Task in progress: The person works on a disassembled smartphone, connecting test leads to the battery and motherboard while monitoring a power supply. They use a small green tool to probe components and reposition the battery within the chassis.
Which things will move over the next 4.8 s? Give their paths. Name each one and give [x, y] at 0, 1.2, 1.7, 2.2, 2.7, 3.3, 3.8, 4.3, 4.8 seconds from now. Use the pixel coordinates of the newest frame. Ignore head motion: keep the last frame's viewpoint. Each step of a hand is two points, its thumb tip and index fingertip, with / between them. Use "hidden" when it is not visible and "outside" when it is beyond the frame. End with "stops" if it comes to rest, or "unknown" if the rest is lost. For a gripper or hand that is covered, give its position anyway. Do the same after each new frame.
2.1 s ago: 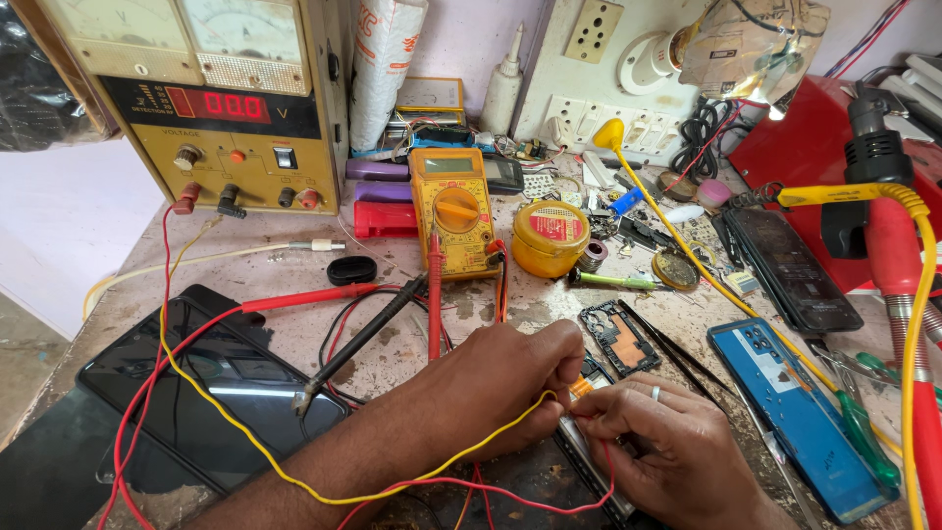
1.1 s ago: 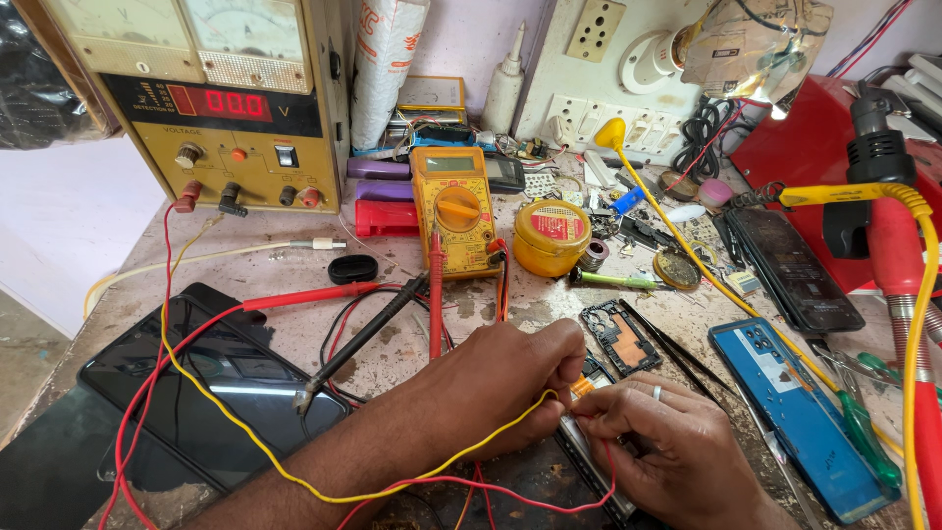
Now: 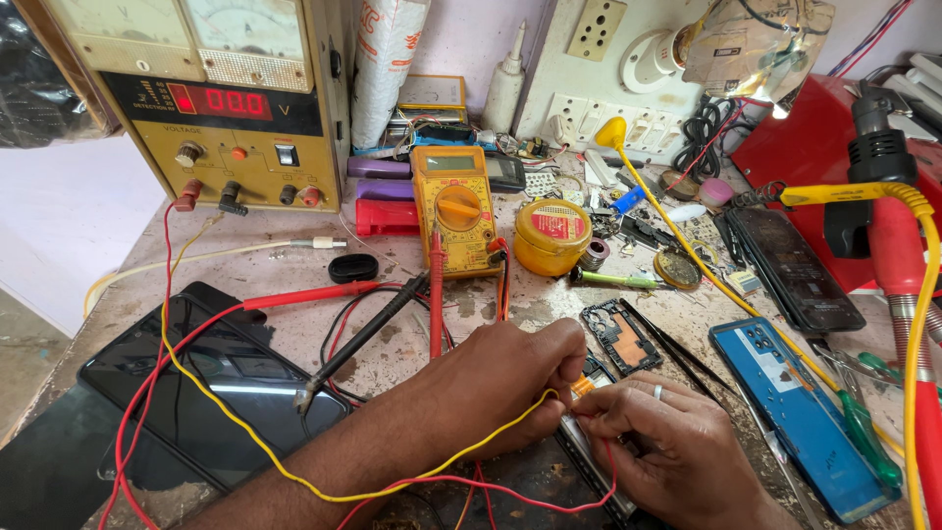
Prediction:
yellow test lead: [280, 471] [281, 471] [272, 466] [220, 490] [226, 490] [237, 486] [226, 482] [180, 500] [184, 466]
thin red test lead: [361, 505] [362, 505] [342, 503] [318, 511] [321, 521] [323, 516] [317, 511] [216, 495] [225, 478]
left hand: [557, 406]/[561, 373] [559, 407]/[562, 372] [562, 403]/[565, 371] [536, 392]/[534, 378] [517, 407]/[534, 375] [528, 420]/[530, 375] [531, 417]/[529, 373] [431, 190]/[520, 240] [455, 210]/[456, 200]
right hand: [590, 438]/[612, 431] [592, 436]/[609, 431] [592, 435]/[603, 428] [607, 428]/[593, 404] [601, 418]/[571, 389] [599, 397]/[571, 390] [602, 416]/[569, 390] [602, 421]/[572, 391] [581, 420]/[570, 384]

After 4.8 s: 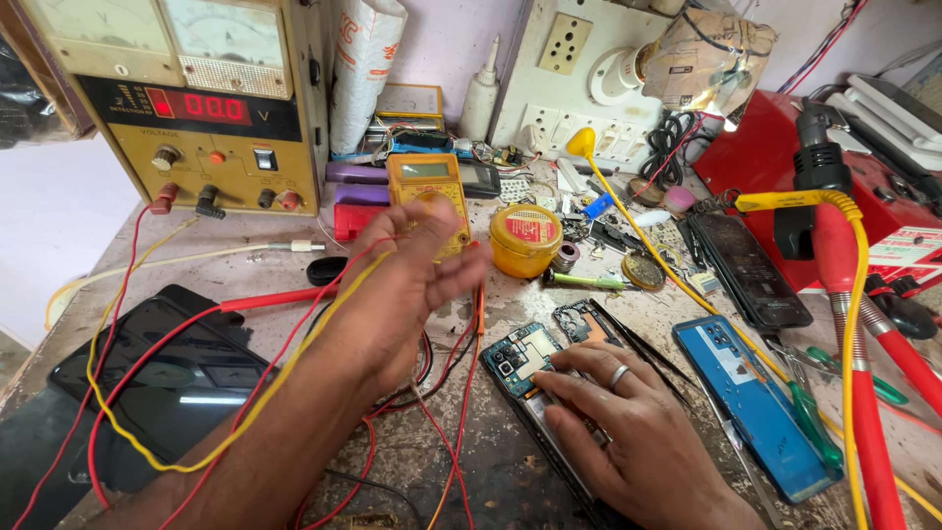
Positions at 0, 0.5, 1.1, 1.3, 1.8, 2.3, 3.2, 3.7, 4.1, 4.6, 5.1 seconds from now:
disassembled smartphone: [556, 418] [559, 416] [566, 415] [564, 407] [572, 409] [556, 394] [548, 382] [548, 382] [548, 380] [558, 385] [558, 385]
yellow test lead: [162, 467] [174, 457] [165, 465] [174, 478] [216, 480] [225, 488] [229, 494] [223, 496] [221, 495] [145, 476] [225, 460]
thin red test lead: [203, 478] [196, 491] [183, 495] [213, 502] [261, 523] [324, 500] [327, 514] [327, 517] [329, 514] [235, 431] [232, 439]
left hand: [432, 214]/[433, 205] [484, 266]/[471, 345] [454, 228]/[507, 273] [532, 282]/[536, 325] [562, 394]/[560, 382] [561, 492]/[574, 401] [560, 514]/[579, 419] [561, 515]/[579, 422] [560, 513]/[581, 423] [447, 221]/[484, 238] [499, 251]/[458, 208]
right hand: [553, 413]/[542, 380] [531, 467]/[560, 364] [543, 474]/[583, 385] [539, 461]/[581, 383] [620, 462]/[600, 430] [577, 490]/[581, 409] [598, 475]/[597, 455] [597, 471]/[596, 454] [591, 473]/[593, 454] [716, 385]/[718, 368] [721, 365]/[724, 350]

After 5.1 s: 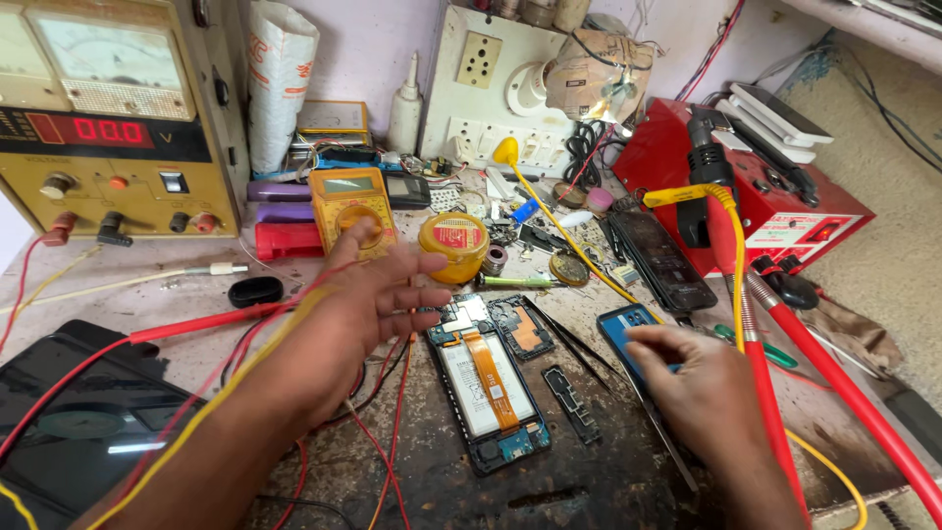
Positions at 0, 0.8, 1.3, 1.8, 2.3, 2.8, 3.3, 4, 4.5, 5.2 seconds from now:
disassembled smartphone: [486, 381] [482, 383] [509, 407] [516, 409] [515, 404] [515, 407] [514, 408] [516, 411] [516, 409] [507, 407]
yellow test lead: [132, 493] [78, 502] [87, 487] [87, 481] [90, 481] [97, 487] [97, 492] [104, 496] [99, 481] [80, 447]
thin red test lead: [140, 471] [257, 485] [361, 481] [473, 458] [503, 446] [501, 452] [499, 451] [490, 455] [354, 464] [372, 445]
black motherboard cover: [520, 327] [523, 309] [506, 328] [491, 333] [489, 333] [489, 334] [488, 337] [491, 337] [482, 337] [473, 330]
left hand: [408, 257]/[376, 219] [487, 438]/[456, 385] [499, 498]/[488, 416] [490, 449]/[506, 408] [489, 437]/[503, 410] [501, 434]/[507, 412] [496, 440]/[510, 410] [494, 474]/[503, 412] [472, 484]/[508, 410] [488, 438]/[501, 380]
right hand: [633, 346]/[636, 332] [537, 335]/[551, 326] [523, 297]/[509, 300] [498, 327]/[504, 305] [500, 323]/[505, 306] [504, 314]/[503, 301] [499, 324]/[502, 309] [496, 325]/[508, 310] [502, 336]/[512, 331] [514, 339]/[504, 320]

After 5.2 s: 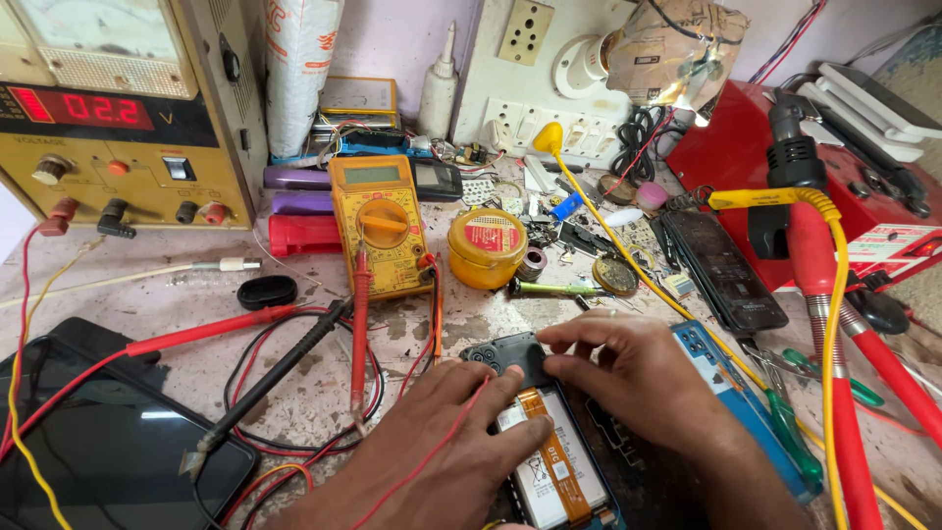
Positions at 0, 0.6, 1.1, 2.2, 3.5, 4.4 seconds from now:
disassembled smartphone: [545, 449] [542, 450] [547, 460] [534, 435] [535, 431] [542, 434]
yellow test lead: [52, 499] [55, 506] [60, 516] outside outside outside
thin red test lead: [390, 493] [419, 492] [414, 501] outside outside outside
black motherboard cover: [511, 361] [509, 367] [503, 373] [509, 334] stops
narrow black speaker cover: [618, 439] [618, 439] [618, 439] [610, 430] [572, 498] [578, 489]
left hand: [525, 496]/[541, 422] [513, 482]/[536, 438] [513, 485]/[542, 438] [530, 504]/[510, 361] [538, 517]/[505, 356] [555, 516]/[506, 363]
right hand: [556, 369]/[544, 344] [530, 371]/[519, 342] [547, 389]/[500, 354] [619, 448]/[621, 409] [661, 500]/[643, 473] [580, 524]/[573, 513]

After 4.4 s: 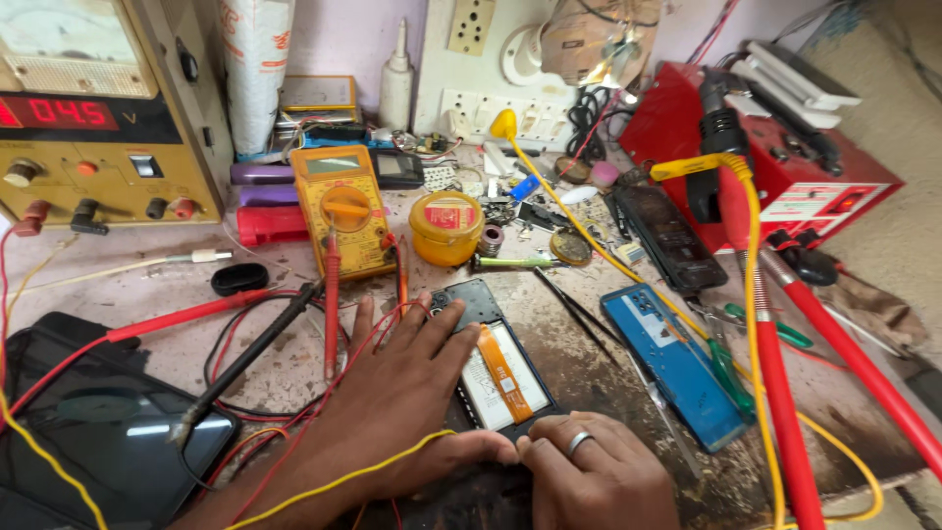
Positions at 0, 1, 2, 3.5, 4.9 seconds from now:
yellow test lead: [91, 508] [80, 524] [118, 514] [289, 475] [244, 505]
thin red test lead: [262, 490] [127, 474] [164, 467] [288, 421] [239, 460]
narrow black speaker cover: [533, 424] [515, 451] stops
blue phone back panel: [674, 365] [674, 365] [640, 356] [649, 359] [649, 359]
small green screwdriver: [512, 262] [512, 262] [512, 262] [715, 298] [554, 264]
left hand: [512, 448]/[467, 319] [470, 331]/[478, 306] [471, 324]/[453, 290] [519, 427]/[466, 297] [519, 455]/[473, 326]
right hand: [538, 456]/[531, 447] [635, 404]/[640, 387] [637, 348]/[646, 338] [677, 323]/[755, 268] [526, 276]/[578, 224]

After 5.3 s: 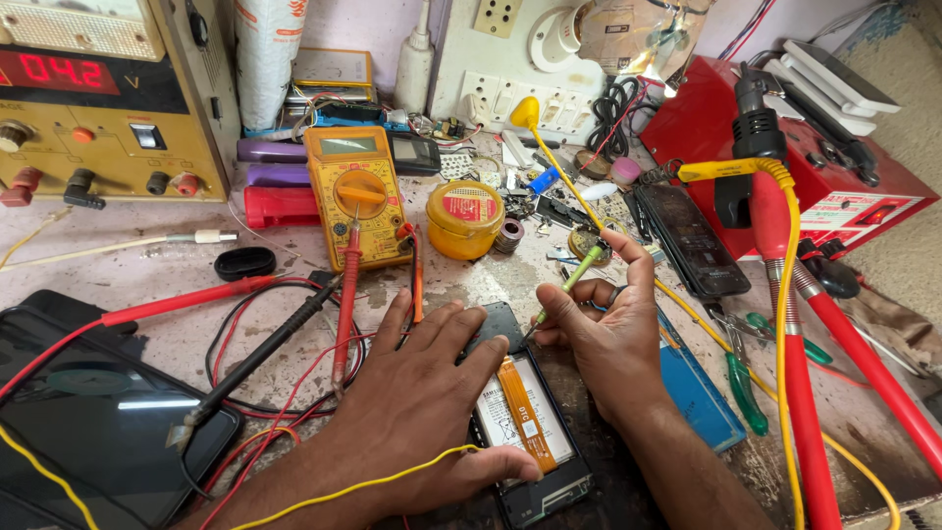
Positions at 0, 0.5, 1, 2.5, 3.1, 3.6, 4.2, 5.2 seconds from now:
yellow test lead: [243, 526] [227, 528] outside outside outside outside outside outside
thin red test lead: [243, 477] [237, 484] [235, 487] [233, 488] [236, 488] [234, 490] [236, 490] [231, 495]
small green screwdriver: [575, 275] [579, 274] [545, 308] [570, 281] [564, 283] [554, 297] [549, 301] [541, 297]
right hand: [545, 291]/[601, 237] [545, 296]/[610, 232] [548, 332]/[581, 288] [555, 309]/[617, 242] [549, 313]/[609, 248] [541, 325]/[592, 268] [530, 332]/[587, 273] [528, 332]/[571, 270]

